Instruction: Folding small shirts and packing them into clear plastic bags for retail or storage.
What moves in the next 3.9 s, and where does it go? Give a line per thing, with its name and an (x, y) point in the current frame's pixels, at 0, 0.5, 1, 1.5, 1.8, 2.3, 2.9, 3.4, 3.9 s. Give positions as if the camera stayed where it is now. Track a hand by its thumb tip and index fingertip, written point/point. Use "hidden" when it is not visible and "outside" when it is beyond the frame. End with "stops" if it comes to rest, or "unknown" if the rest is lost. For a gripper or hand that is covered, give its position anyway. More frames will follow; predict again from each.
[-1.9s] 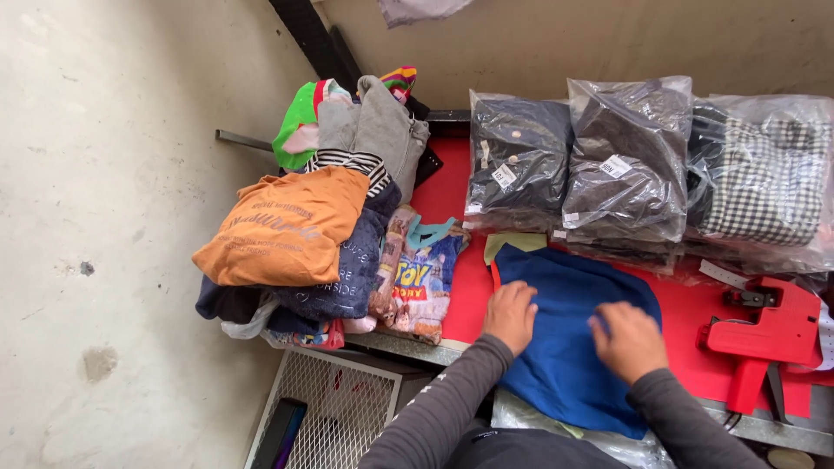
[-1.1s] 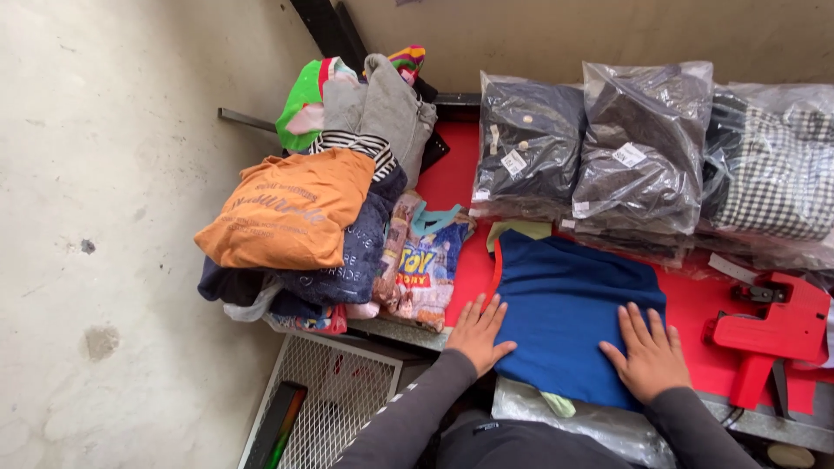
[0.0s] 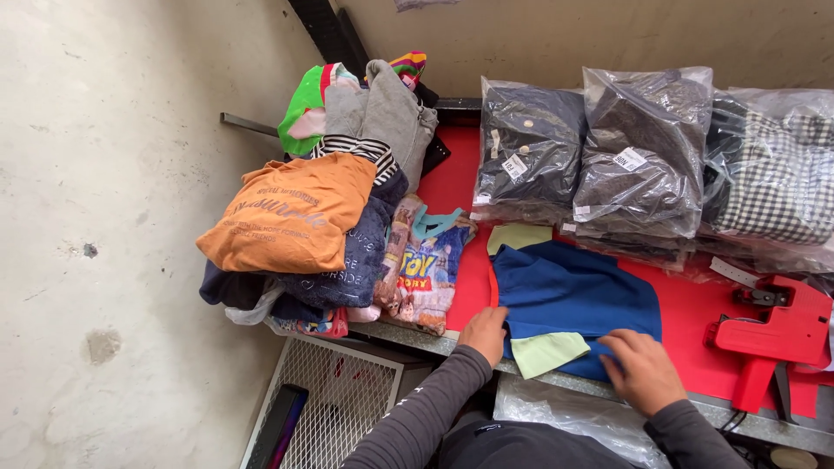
blue shirt with red collar and pale green sleeves: (571, 306) (570, 305) (574, 307) (573, 303) (564, 303) (564, 315) (583, 323) stops
left hand: (501, 330)/(505, 314) (510, 315)/(500, 305) (511, 311)/(516, 310) (497, 328)/(507, 331) (510, 308)/(519, 293) (507, 280)/(504, 274) (543, 269)/(525, 255) (524, 286)/(524, 276) (504, 336)/(519, 325)
right hand: (603, 359)/(601, 342) (601, 342)/(601, 323) (575, 324)/(582, 296) (571, 349)/(557, 339) (604, 291)/(603, 271) (604, 292)/(607, 280) (626, 278)/(605, 271) (634, 321)/(622, 313) (631, 342)/(627, 337)

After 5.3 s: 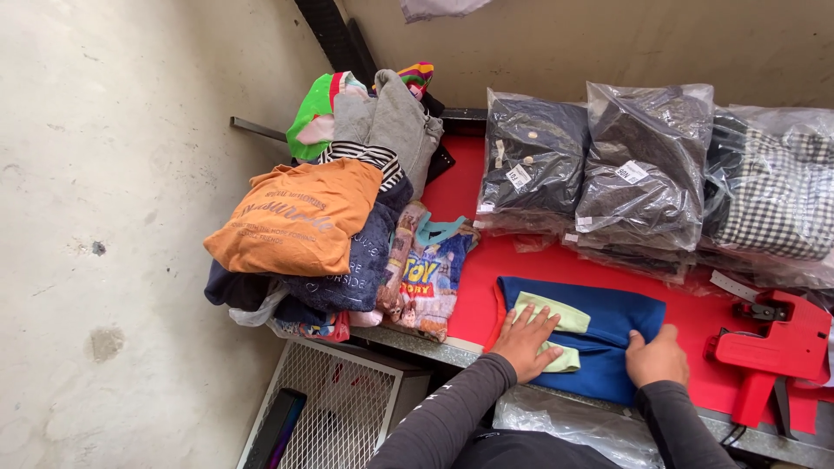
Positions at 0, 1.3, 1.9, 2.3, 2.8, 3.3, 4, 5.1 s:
blue shirt with red collar and pale green sleeves: (582, 336) (573, 333) (590, 337) (585, 335) (593, 326) (588, 317) (593, 313) (585, 317)
left hand: (560, 349)/(558, 316) (553, 305)/(561, 294) (519, 301)/(533, 299) (543, 325)/(524, 307) (542, 304)/(536, 300) (537, 294)/(529, 290) (534, 300)/(544, 270) (526, 421)/(538, 412)
right hand: (637, 332)/(658, 342) (561, 400)/(567, 356) (626, 339)/(607, 345) (619, 342)/(651, 341) (646, 331)/(657, 316) (647, 319)/(650, 320) (649, 331)/(636, 308) (596, 440)/(588, 410)

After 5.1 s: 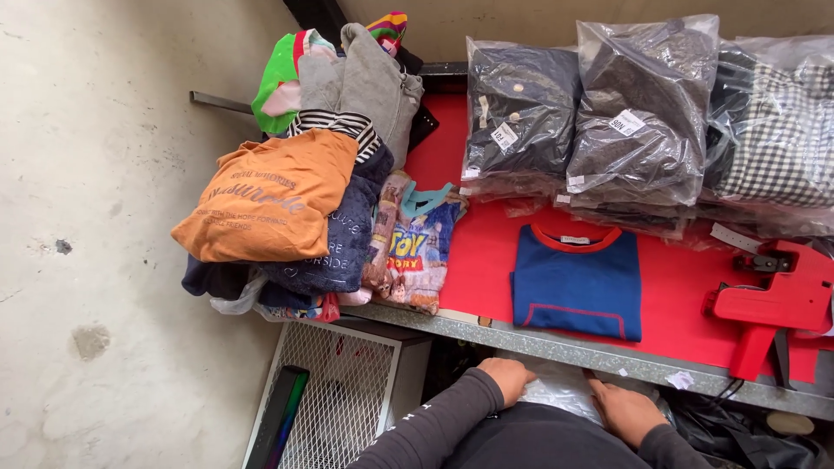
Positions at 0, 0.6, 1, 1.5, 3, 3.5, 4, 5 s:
blue shirt with red collar and pale green sleeves: (577, 283) (577, 283) (577, 283) (577, 283) (577, 283) (577, 283) (582, 286) (669, 284)
clear plastic bag: (563, 388) (569, 395) (572, 375) (593, 318) (579, 294) (578, 305) (549, 276) (545, 269)
left hand: (523, 388)/(535, 378) (551, 381)/(557, 357) (531, 309)/(527, 307) (534, 298)/(549, 287) (507, 270)/(479, 250) (581, 395)/(568, 344) (507, 288)/(510, 274) (486, 310)/(500, 275)
right hand: (593, 401)/(585, 372) (587, 400)/(613, 398) (610, 366)/(618, 359) (611, 337)/(618, 345) (652, 283)/(651, 282) (647, 296)/(648, 292) (602, 296)/(643, 289) (666, 297)/(671, 287)

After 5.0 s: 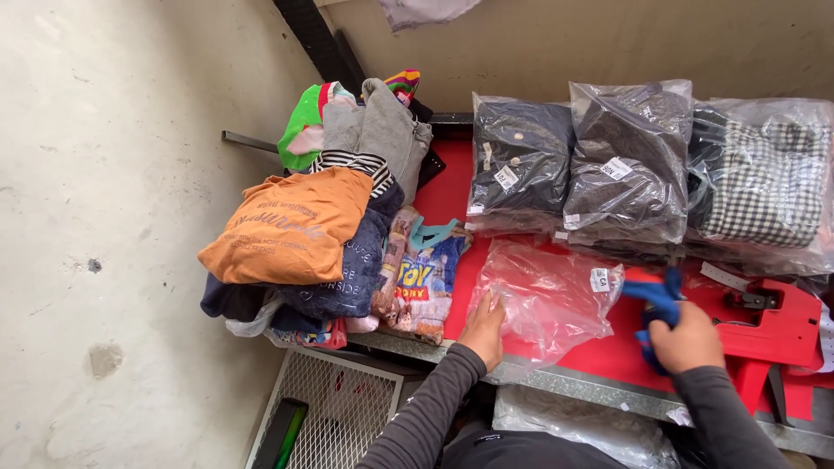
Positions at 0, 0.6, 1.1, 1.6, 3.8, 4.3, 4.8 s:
blue shirt with red collar and pale green sleeves: (659, 310) (605, 354) (551, 316) (555, 329) (566, 308) stops
clear plastic bag: (545, 297) (582, 316) (568, 316) (572, 329) stops
left hand: (489, 336)/(502, 302) (549, 339)/(586, 302) (540, 384)/(571, 365) (520, 363)/(520, 350) (502, 370)/(519, 356) (525, 420)/(540, 383) (557, 364)/(547, 335)
right hand: (659, 326)/(664, 317) (617, 383)/(625, 371) (576, 349)/(585, 310) (571, 356)/(598, 324) (587, 378)/(580, 346) (599, 419)/(577, 422) (629, 342)/(659, 329)

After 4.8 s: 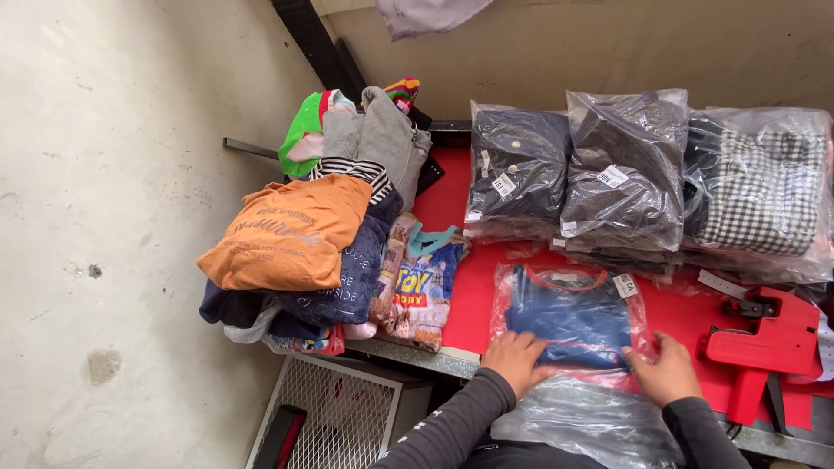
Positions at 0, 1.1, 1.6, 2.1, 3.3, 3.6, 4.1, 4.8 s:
blue shirt with red collar and pale green sleeves: (568, 317) (573, 318) (566, 312) (565, 315) (565, 346) stops
left hand: (554, 369)/(544, 341) (497, 333)/(489, 322) (540, 375)/(529, 332) (472, 382)/(510, 355) (506, 360)/(501, 350) (519, 392)/(522, 344) (493, 327)/(494, 327) (486, 307)/(474, 297)
right hand: (626, 347)/(656, 334) (629, 349)/(646, 337) (608, 368)/(611, 336) (639, 404)/(627, 362) (638, 367)/(631, 352) (649, 345)/(637, 341) (651, 340)/(641, 337) (639, 321)/(634, 323)

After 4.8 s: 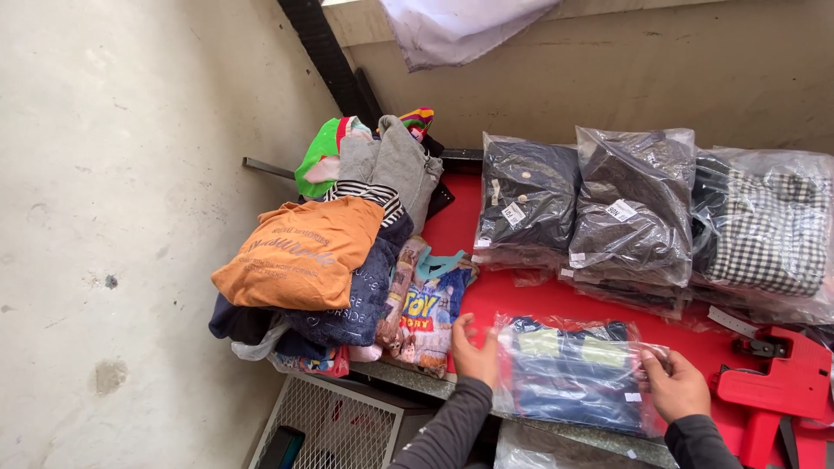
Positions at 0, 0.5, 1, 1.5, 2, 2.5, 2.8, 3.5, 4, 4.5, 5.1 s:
blue shirt with red collar and pale green sleeves: (573, 373) (571, 370) (566, 362) (565, 364) (572, 369) (604, 340) (585, 346) (584, 351) (578, 344) stops
clear plastic bag: (573, 373) (568, 370) (566, 361) (565, 364) (572, 369) (604, 340) (585, 346) (585, 351) (582, 345) stops
red price label gun: (778, 384) (778, 384) (778, 384) (778, 384) (778, 384) (778, 384) (778, 384) (778, 384) (688, 385) (610, 420) (606, 434)
left hand: (492, 331)/(481, 320) (550, 378)/(546, 345) (546, 372)/(539, 336) (538, 364)/(538, 337) (524, 356)/(531, 335) (511, 338)/(540, 357) (547, 387)/(538, 371) (560, 421)/(569, 371) (547, 400)/(545, 356) (555, 342)/(575, 361) (561, 365)/(559, 370)
right hand: (647, 352)/(642, 354) (615, 355)/(618, 344) (577, 377)/(578, 338) (608, 362)/(600, 334) (617, 367)/(644, 360) (596, 404)/(577, 379) (573, 423)/(573, 395) (736, 420)/(809, 426) (683, 440)/(697, 416) outside/(617, 438) outside/(617, 443)

